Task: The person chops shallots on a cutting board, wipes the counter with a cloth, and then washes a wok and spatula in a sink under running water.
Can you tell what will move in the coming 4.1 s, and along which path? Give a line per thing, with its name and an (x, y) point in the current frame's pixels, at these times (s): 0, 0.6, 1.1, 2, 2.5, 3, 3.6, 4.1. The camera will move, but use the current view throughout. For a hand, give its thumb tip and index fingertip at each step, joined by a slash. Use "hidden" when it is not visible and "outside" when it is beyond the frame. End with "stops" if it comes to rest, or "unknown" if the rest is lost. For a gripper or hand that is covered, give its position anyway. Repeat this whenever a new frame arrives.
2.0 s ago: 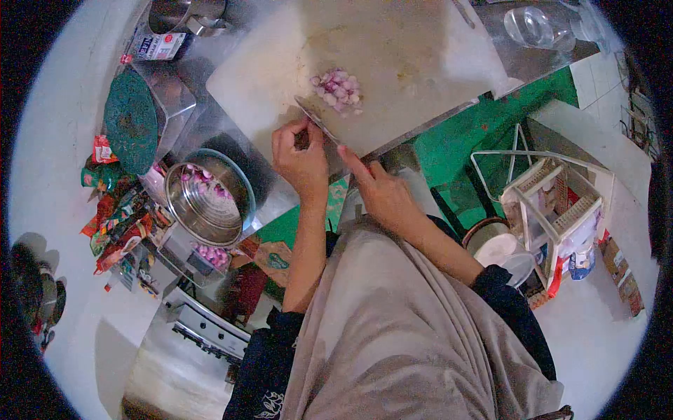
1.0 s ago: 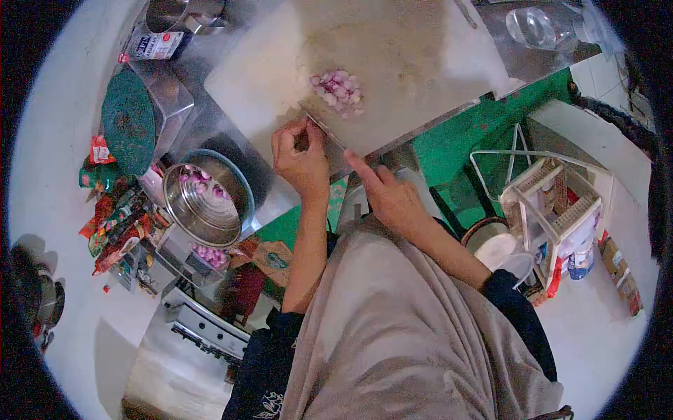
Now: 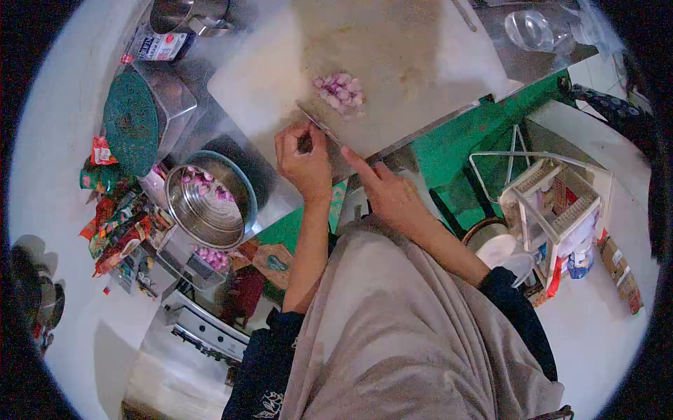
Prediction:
red-handled kitchen knife: (332, 138) (347, 152) (331, 138) (362, 128) (381, 126) (400, 148) (346, 129) (329, 122)
left hand: (313, 128)/(306, 128) (312, 126)/(308, 129) (312, 129)/(306, 130) (316, 143)/(298, 125) (379, 156)/(380, 121) (346, 124)/(342, 93) (313, 131)/(304, 126) (312, 133)/(303, 129)
right hand: (371, 188)/(352, 152) (378, 198)/(363, 162) (370, 187)/(349, 151) (395, 181)/(391, 141) (408, 182)/(416, 141) (438, 196)/(442, 156) (388, 169)/(381, 141) (375, 172)/(350, 132)

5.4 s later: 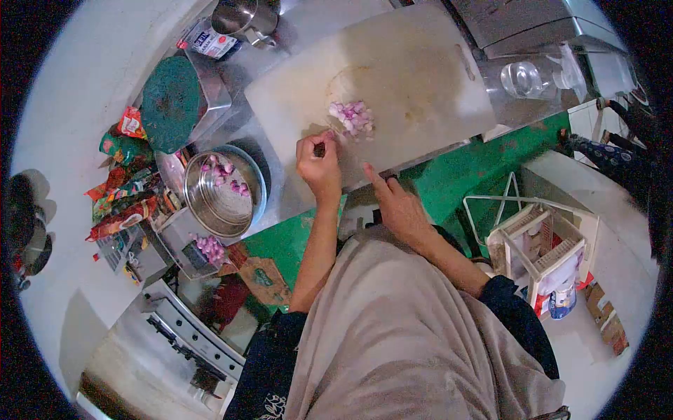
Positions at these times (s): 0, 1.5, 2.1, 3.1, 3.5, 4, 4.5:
red-handled kitchen knife: (357, 160) (341, 143) (351, 161) (345, 154) (354, 161) (349, 158) (356, 162)
right hand: (382, 205)/(369, 167) (371, 189)/(354, 155) (379, 201)/(364, 167) (376, 198)/(359, 164) (381, 203)/(367, 169) stops

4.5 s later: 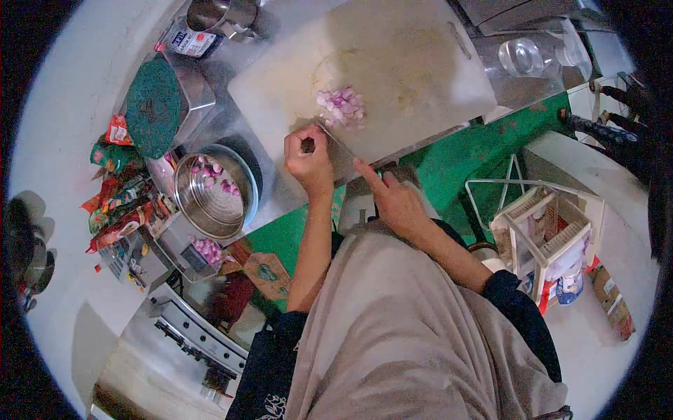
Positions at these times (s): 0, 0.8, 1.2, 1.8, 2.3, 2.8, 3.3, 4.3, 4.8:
red-handled kitchen knife: (348, 152) (332, 138) (346, 152) (334, 140) (355, 148) (350, 151) stops
right hand: (379, 195)/(361, 161) (367, 182)/(345, 148) (377, 195)/(358, 160) (370, 184)/(348, 149) (383, 192)/(368, 157) (380, 195)/(363, 161) (381, 194)/(363, 160) (379, 187)/(365, 154) (381, 193)/(360, 157)

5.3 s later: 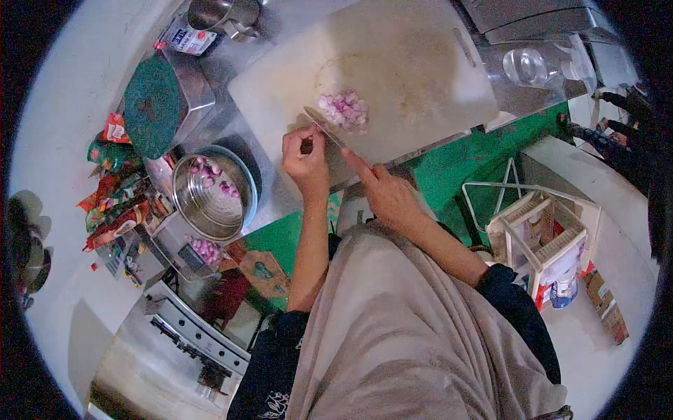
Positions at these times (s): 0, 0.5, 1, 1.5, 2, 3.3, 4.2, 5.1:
red-handled kitchen knife: (336, 142) (350, 156) (348, 155) (348, 154) (349, 156) (345, 149) (336, 139) (351, 154)
right hand: (374, 190)/(353, 152) (383, 200)/(363, 164) (380, 199)/(358, 162) (383, 200)/(361, 162) (377, 205)/(358, 164) (374, 185)/(357, 155) (378, 182)/(350, 146) (387, 192)/(362, 160)

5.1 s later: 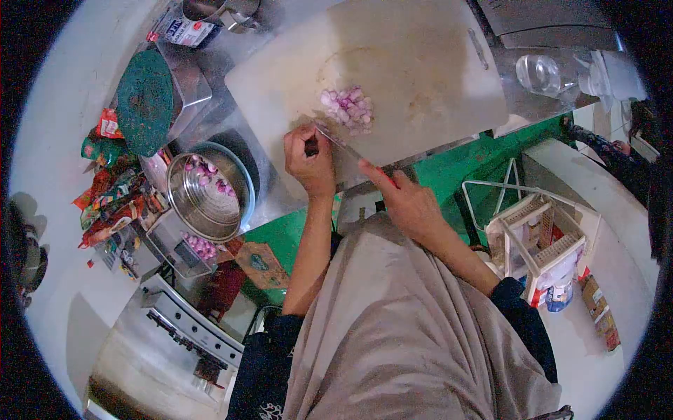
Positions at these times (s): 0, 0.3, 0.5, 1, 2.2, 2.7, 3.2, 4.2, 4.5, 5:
red-handled kitchen knife: (354, 155) (349, 151) (343, 146) (356, 152) (333, 136) (359, 153) (351, 155) (355, 153) (361, 151) (365, 148)
right hand: (391, 196)/(366, 163) (390, 196)/(361, 161) (384, 190)/(356, 156) (390, 193)/(370, 160) (377, 181)/(346, 147) (387, 190)/(371, 159) (388, 192)/(364, 162) (391, 193)/(367, 161) (391, 192)/(377, 160) (390, 189)/(377, 154)

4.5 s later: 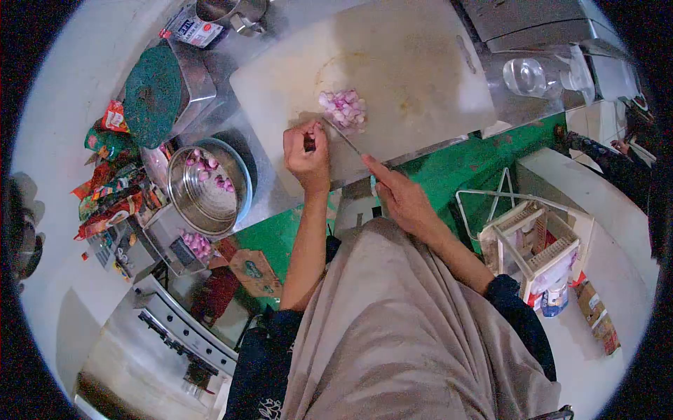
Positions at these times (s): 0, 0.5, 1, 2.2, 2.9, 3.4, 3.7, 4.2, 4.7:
red-handled kitchen knife: (355, 149) (359, 145) (354, 151) (350, 151) (351, 151) (344, 144) (357, 154) (341, 142) (351, 154)
right hand: (383, 188)/(370, 157) (382, 185)/(370, 150) (379, 188)/(366, 154) (383, 192)/(364, 158) (380, 190)/(365, 155) (377, 188)/(357, 151) (384, 195)/(372, 161) (372, 187)/(355, 150) (378, 195)/(365, 161)

